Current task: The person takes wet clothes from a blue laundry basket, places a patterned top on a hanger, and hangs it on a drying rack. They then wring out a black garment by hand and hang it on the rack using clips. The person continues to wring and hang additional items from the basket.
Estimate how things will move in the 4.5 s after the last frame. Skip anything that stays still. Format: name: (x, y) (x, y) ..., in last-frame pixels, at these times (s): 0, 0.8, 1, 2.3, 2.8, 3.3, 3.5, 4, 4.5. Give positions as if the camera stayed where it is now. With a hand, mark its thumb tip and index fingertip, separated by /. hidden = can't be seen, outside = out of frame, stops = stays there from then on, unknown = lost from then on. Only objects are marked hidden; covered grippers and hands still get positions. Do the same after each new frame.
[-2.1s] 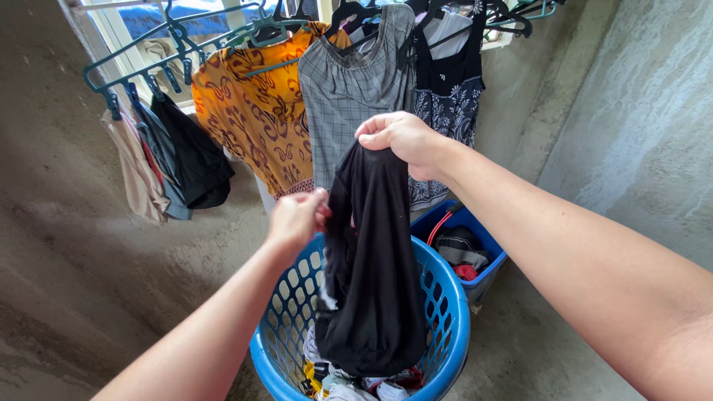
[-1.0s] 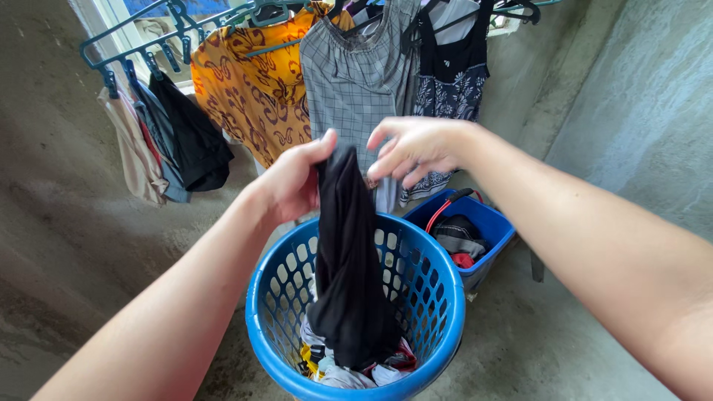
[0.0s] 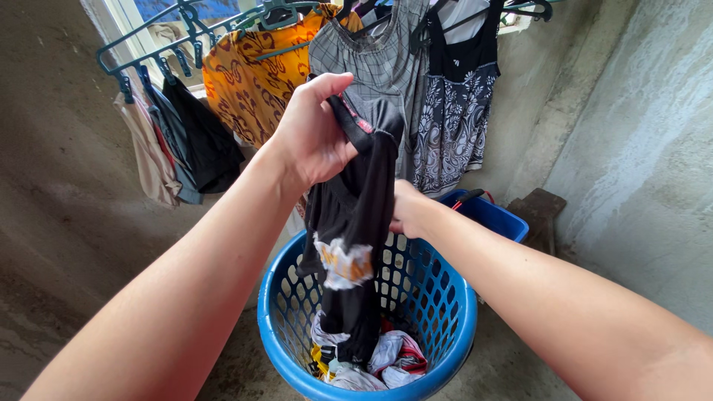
black T-shirt with white and orange print: (352, 234) (355, 247) (354, 251) (344, 258) (347, 259) (340, 256) (341, 258) (343, 260) (351, 255)
left hand: (343, 75)/(353, 100) (345, 103)/(376, 138) (349, 123)/(360, 150) (308, 162)/(313, 181) (368, 197)/(345, 188) (353, 167)/(357, 178) (351, 170)/(359, 179) (351, 173)/(358, 183) (300, 166)/(323, 182)
right hand: (371, 187)/(371, 196) (394, 178)/(386, 181) (407, 183)/(402, 186) (459, 193)/(464, 181) (394, 182)/(394, 162) (369, 195)/(376, 185) (377, 207)/(385, 198) (360, 206)/(364, 214) (453, 178)/(460, 167)

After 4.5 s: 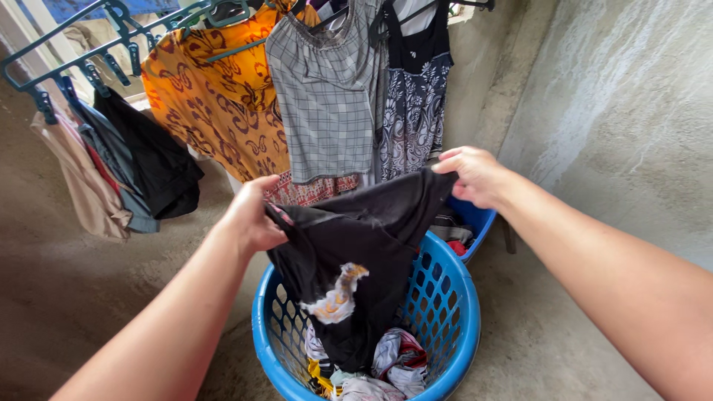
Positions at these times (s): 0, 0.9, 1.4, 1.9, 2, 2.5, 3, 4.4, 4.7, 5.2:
black T-shirt with white and orange print: (354, 262) (387, 243) (383, 241) (382, 267) (382, 266) (388, 257) stops
left hand: (281, 175)/(306, 190) (312, 208)/(319, 183) (289, 179)/(289, 161) (333, 181)/(316, 161) (342, 196)/(334, 174) (437, 203)/(431, 162) (517, 163)/(501, 128) (473, 15)/outside (466, 14)/outside (461, 24)/outside
right hand: (437, 168)/(440, 156) (437, 136)/(427, 133) (457, 159)/(451, 156) (461, 178)/(474, 166) (458, 195)/(473, 181) (495, 213)/(503, 177) (550, 163)/(561, 125) (482, 11)/outside (480, 7)/outside outside

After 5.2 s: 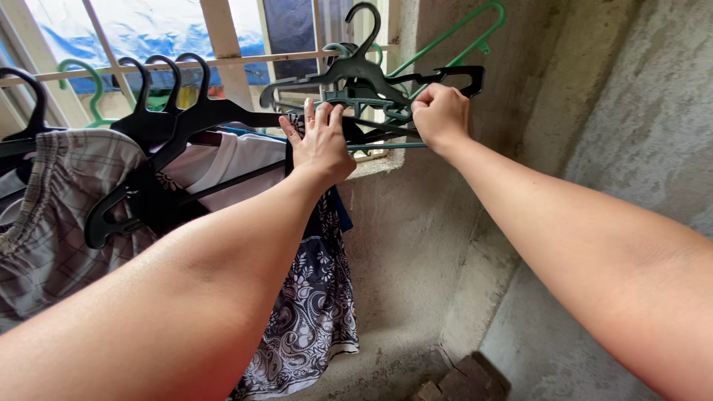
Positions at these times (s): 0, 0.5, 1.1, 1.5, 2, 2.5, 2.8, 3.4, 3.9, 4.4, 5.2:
black plastic hanger: (359, 85) (424, 151) (401, 264) (281, 358) outside outside outside outside outside outside outside
left hand: (346, 163)/(336, 105) (372, 185)/(361, 123) (328, 210)/(307, 189) (185, 329)/(184, 326) outside outside outside outside outside outside outside
right hand: (415, 106)/(420, 106) (472, 196)/(470, 204) (452, 297)/(448, 311) (324, 394)/outside outside outside outside outside outside outside outside

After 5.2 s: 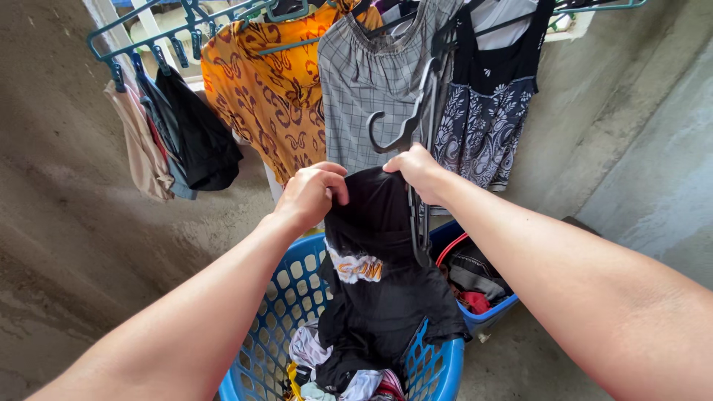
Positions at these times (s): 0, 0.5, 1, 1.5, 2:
black T-shirt with white and orange print: (379, 278) (366, 287) (361, 288) (361, 266) (354, 269)
black plastic hanger: (419, 156) (425, 174) (388, 195) (367, 145) (370, 157)
left hand: (328, 193)/(344, 197) (325, 191)/(320, 162) (342, 174)/(344, 159) (322, 204)/(323, 187) (383, 270)/(400, 245)
right hand: (386, 164)/(394, 154) (431, 165)/(428, 181) (386, 187)/(384, 199) (356, 123)/(355, 134) (352, 129)/(354, 135)

